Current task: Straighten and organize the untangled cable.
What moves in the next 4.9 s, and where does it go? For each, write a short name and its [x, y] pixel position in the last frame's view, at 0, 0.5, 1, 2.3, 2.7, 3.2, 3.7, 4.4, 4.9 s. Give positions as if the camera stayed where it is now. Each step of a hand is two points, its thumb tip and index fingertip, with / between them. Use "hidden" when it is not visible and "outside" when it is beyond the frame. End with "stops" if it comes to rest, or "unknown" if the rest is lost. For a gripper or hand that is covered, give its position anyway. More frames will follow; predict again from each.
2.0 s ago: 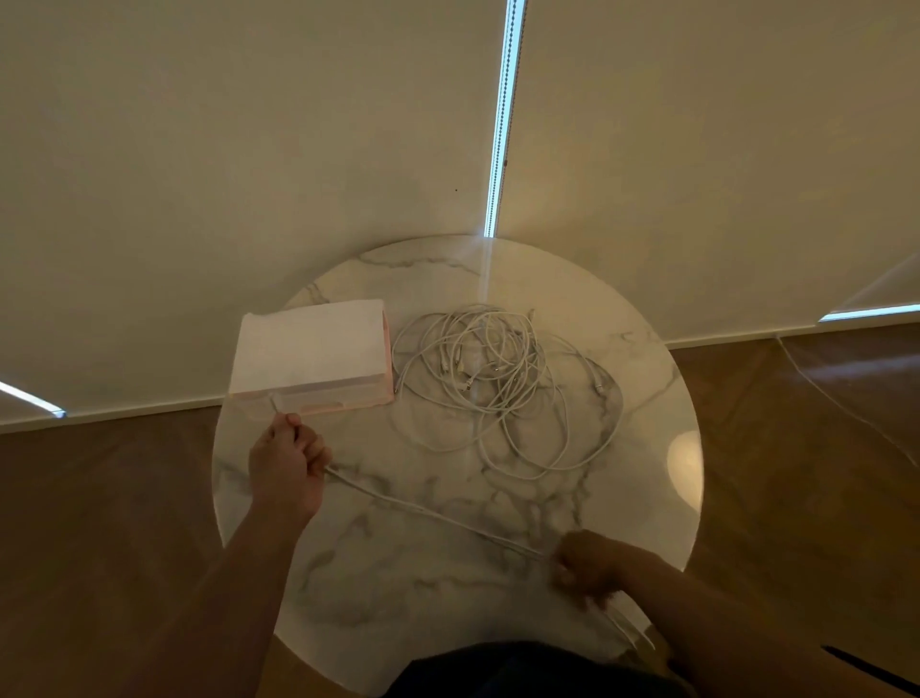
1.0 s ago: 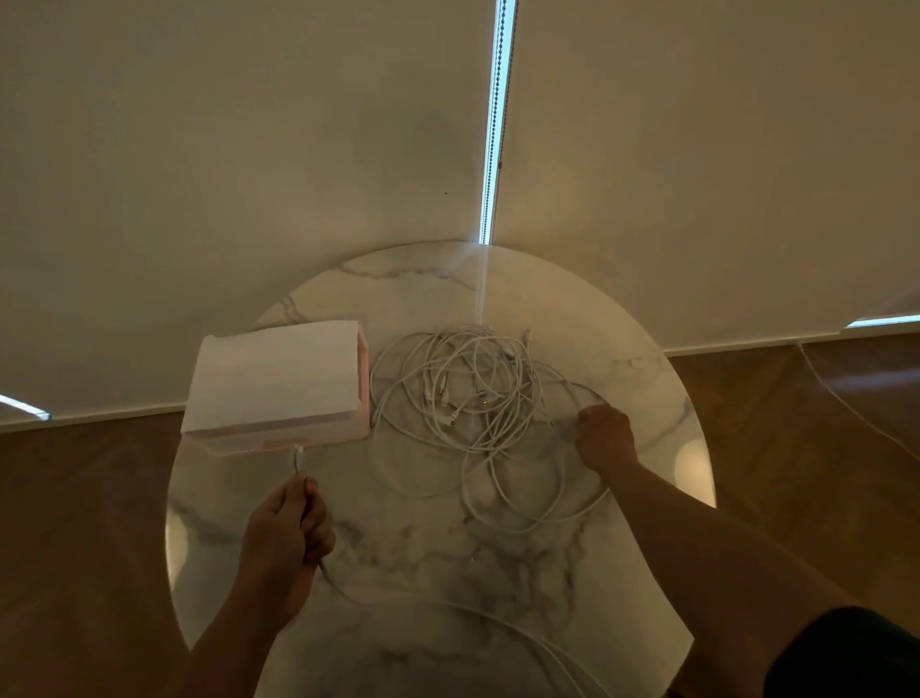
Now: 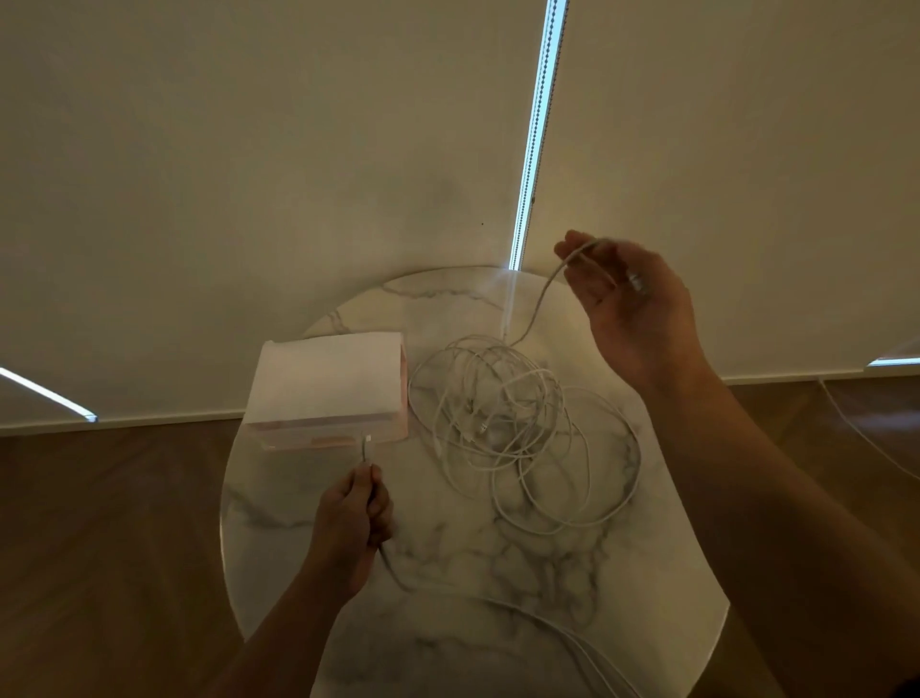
bunch of white cables: [474, 597] [475, 600] [456, 600] [458, 578] [473, 603] [468, 636] [490, 611] [488, 611] [474, 653]
white charging cable: [535, 317] [487, 409] [486, 452] [504, 480] [497, 467] [496, 500] [492, 479] [487, 444] [498, 433]
left hand: [366, 466]/[382, 485] [379, 454]/[398, 471] [396, 458]/[428, 464] [321, 448]/[324, 451] [376, 457]/[390, 489] [383, 483]/[396, 520] [422, 464]/[446, 486] [435, 463]/[453, 497] [443, 463]/[454, 492]
right hand: [613, 244]/[590, 254] [485, 453]/[481, 443] [432, 500]/[429, 503] [520, 475]/[538, 489] [515, 462]/[514, 457] [550, 429]/[537, 436] [489, 440]/[485, 444] [483, 430]/[479, 438] [520, 360]/[504, 366]

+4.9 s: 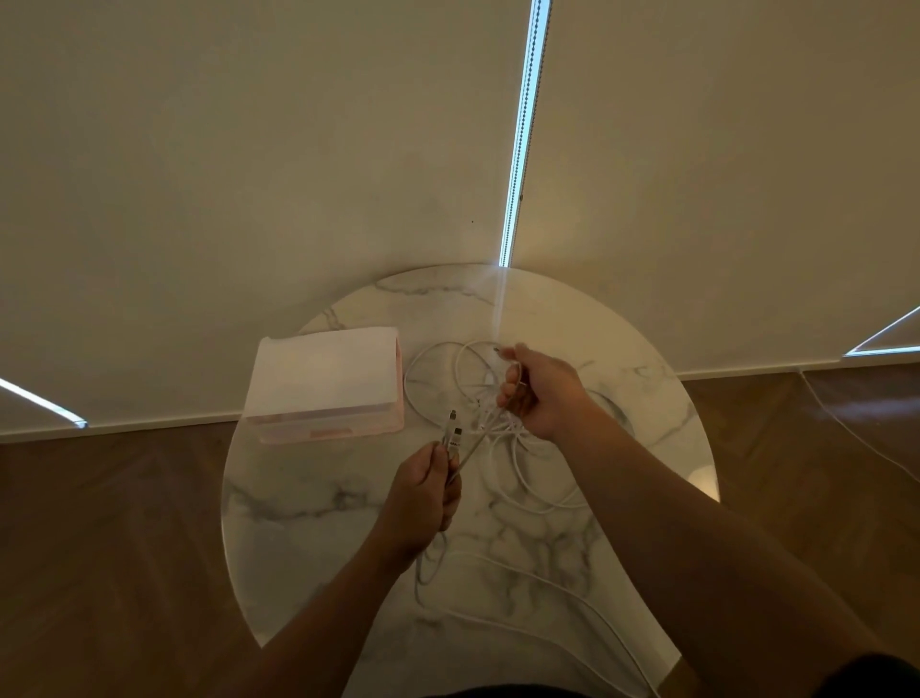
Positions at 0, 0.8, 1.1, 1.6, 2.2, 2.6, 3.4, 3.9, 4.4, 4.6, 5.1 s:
bunch of white cables: [474, 619] [484, 571] [483, 570] [486, 572] [487, 578] [487, 584] [488, 585] [490, 590] [499, 591] [498, 590] [412, 548]
white charging cable: [492, 417] [549, 410] [552, 379] [576, 374] [605, 391] [589, 400] [588, 377] [592, 407] [663, 571] [645, 601] [582, 597]
left hand: [441, 445]/[452, 471] [447, 477]/[457, 506] [445, 474]/[455, 502] [443, 472]/[453, 502] [445, 479]/[455, 507] [444, 484]/[452, 512] [446, 484]/[456, 515] [445, 487]/[455, 519] [428, 477]/[449, 502] [413, 469]/[431, 494] [361, 430]/[380, 445]
right hand: [512, 346]/[497, 352] [547, 318]/[525, 322] [551, 313]/[530, 304] [584, 300]/[563, 287] [590, 328]/[568, 318] [585, 327]/[561, 318] [589, 314]/[565, 304] [591, 362]/[583, 346] [668, 552]/[665, 543] [691, 570]/[693, 580] [404, 561]/[416, 549]

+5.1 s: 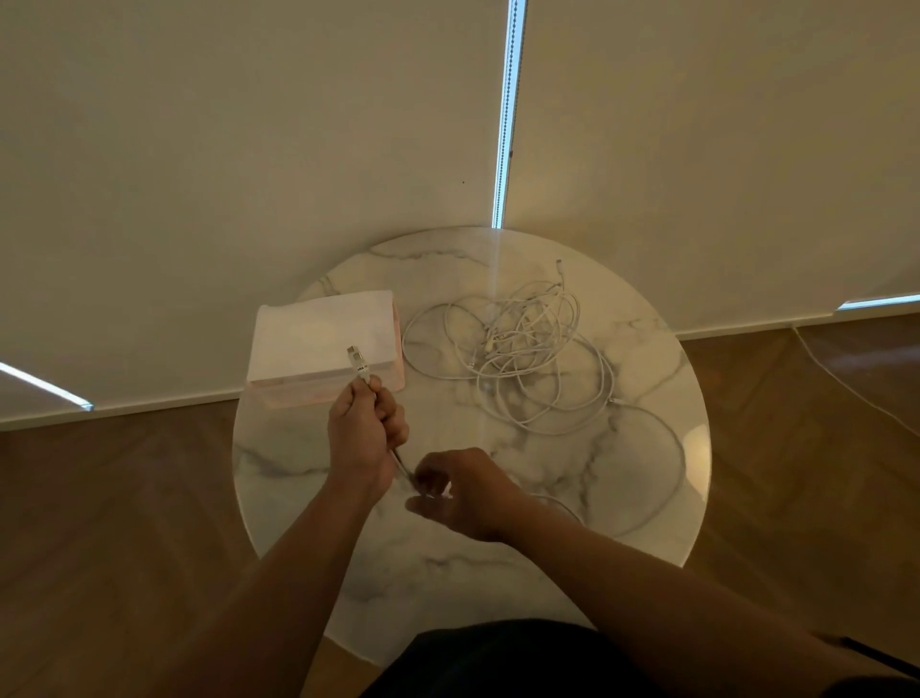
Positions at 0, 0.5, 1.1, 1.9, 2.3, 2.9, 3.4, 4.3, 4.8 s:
bunch of white cables: [417, 486] [456, 511] [450, 521] [474, 531] [479, 530] [454, 524] [437, 550] [454, 552] [449, 546]
white charging cable: [578, 521] [577, 502] [579, 546] [574, 549] [564, 552] [559, 532] [509, 499] [475, 492] [442, 500]
left hand: [362, 380]/[382, 391] [354, 381]/[376, 391] [311, 379]/[333, 396] [407, 402]/[428, 426] [391, 393]/[406, 416] [311, 389]/[332, 403] [244, 408]/[267, 423] [337, 402]/[354, 416] unknown
right hand: [410, 499]/[421, 489] [440, 455]/[441, 460] [467, 481]/[476, 510] [416, 375]/[423, 385] [447, 386]/[440, 406] [460, 477]/[471, 505] [561, 503]/[568, 525] [502, 500]/[514, 528] [559, 549]/[565, 572]

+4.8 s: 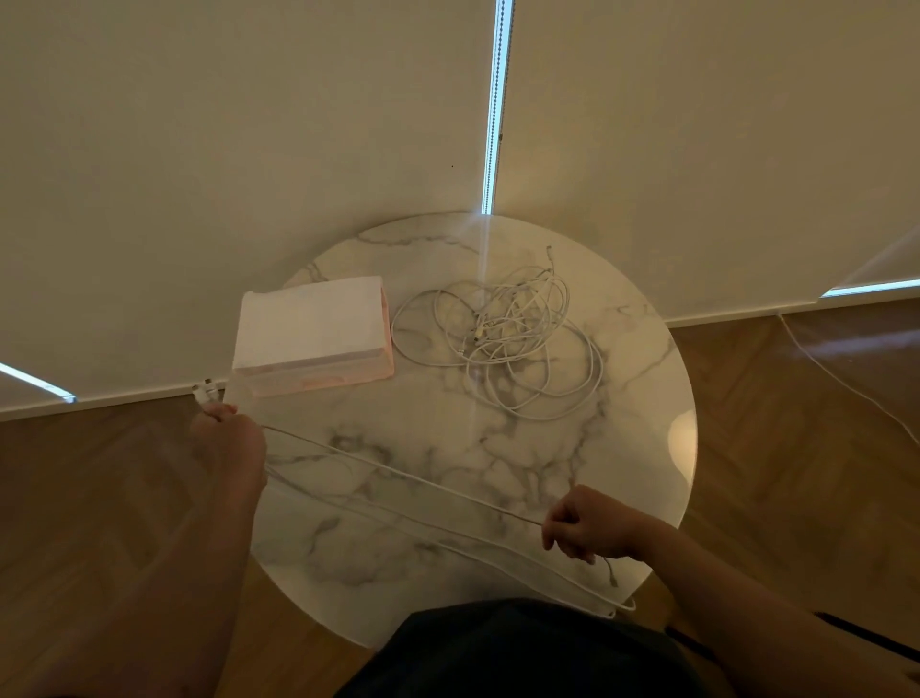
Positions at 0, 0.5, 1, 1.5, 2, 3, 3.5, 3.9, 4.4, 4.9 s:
bunch of white cables: [439, 530] [435, 525] [437, 506] [436, 495] [389, 472] [437, 483] [454, 484] [449, 475] [452, 475] [453, 485]
white charging cable: [431, 485] [457, 489] [466, 438] [486, 453] [397, 474] [437, 483] [454, 473] hidden hidden hidden
white charging cable: hidden hidden hidden hidden hidden hidden [535, 281] [532, 286] [535, 281] [511, 286]
right hand: [548, 531]/[553, 553] [612, 567]/[610, 561] [550, 502]/[550, 491] [572, 523]/[567, 513] [392, 488]/[367, 444] [549, 536]/[545, 500] [533, 344]/[535, 360] [530, 289]/[539, 303] [533, 232]/[525, 235] [520, 268]/[509, 265]

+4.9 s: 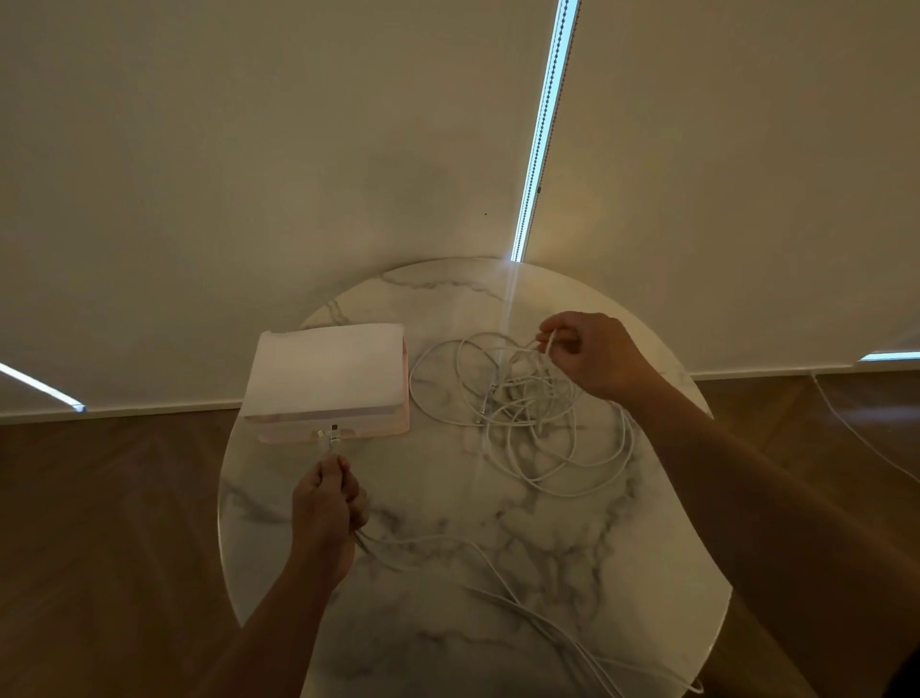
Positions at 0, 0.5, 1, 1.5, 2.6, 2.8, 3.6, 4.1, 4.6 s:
bunch of white cables: [467, 583] [475, 588] [486, 598] [495, 598] [513, 604] [513, 584] [501, 607] stops
white charging cable: [546, 360] [509, 362] [507, 414] [503, 441] [502, 438] [517, 433] [552, 411] [590, 354] [562, 411]
left hand: [333, 456]/[350, 471] [356, 446]/[375, 458] [390, 438]/[411, 452] [412, 431]/[436, 452] [397, 422]/[415, 448] [399, 414]/[417, 439] [360, 459]/[369, 491] [362, 465]/[371, 496] [367, 470]/[377, 499]
right hand: [557, 341]/[545, 335] [521, 341]/[507, 366] [474, 456]/[468, 457] [460, 481]/[452, 485] [539, 368]/[538, 383] [540, 359]/[532, 366] [578, 333]/[554, 332] [602, 272]/[582, 259] [558, 321]/[559, 324]

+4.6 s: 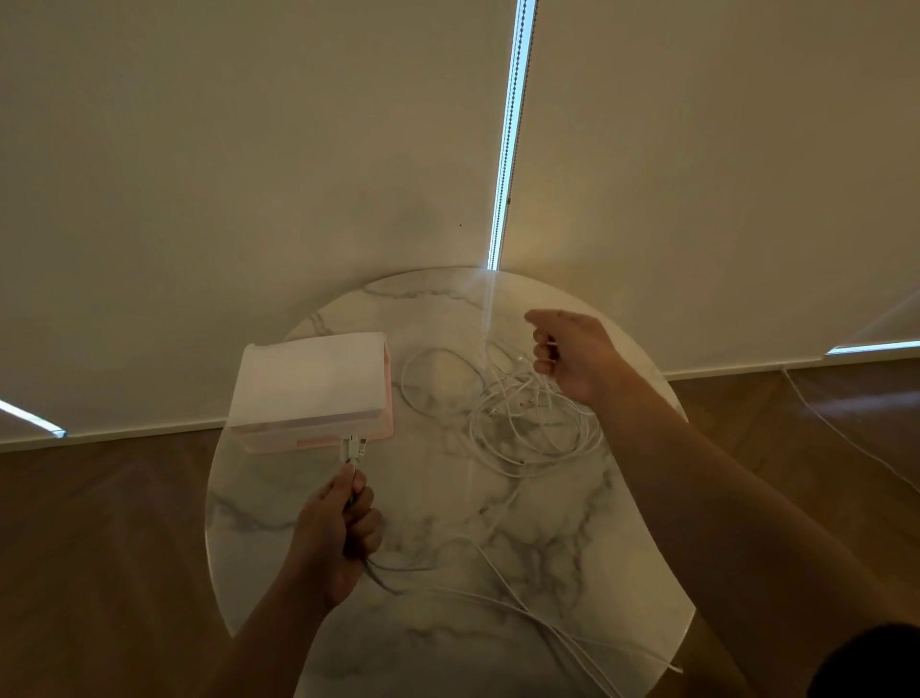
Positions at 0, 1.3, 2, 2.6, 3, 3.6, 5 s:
bunch of white cables: [482, 596] [466, 590] [464, 604] [472, 606] [474, 606] [473, 607] [389, 594]
white charging cable: [532, 403] [568, 484] [599, 436] [561, 339] [566, 328] [580, 391] [589, 518]
left hand: [350, 468]/[359, 494] [307, 453]/[318, 476] [303, 465]/[312, 489] [335, 462]/[344, 490] [339, 458]/[347, 484] [341, 456]/[347, 483] [338, 452]/[361, 475]
right hand: [526, 320]/[527, 324] [591, 457]/[585, 437] [582, 352]/[561, 353] [580, 239]/[566, 218] [581, 223]/[557, 209] [573, 341]/[561, 339] [369, 553]/[384, 555]

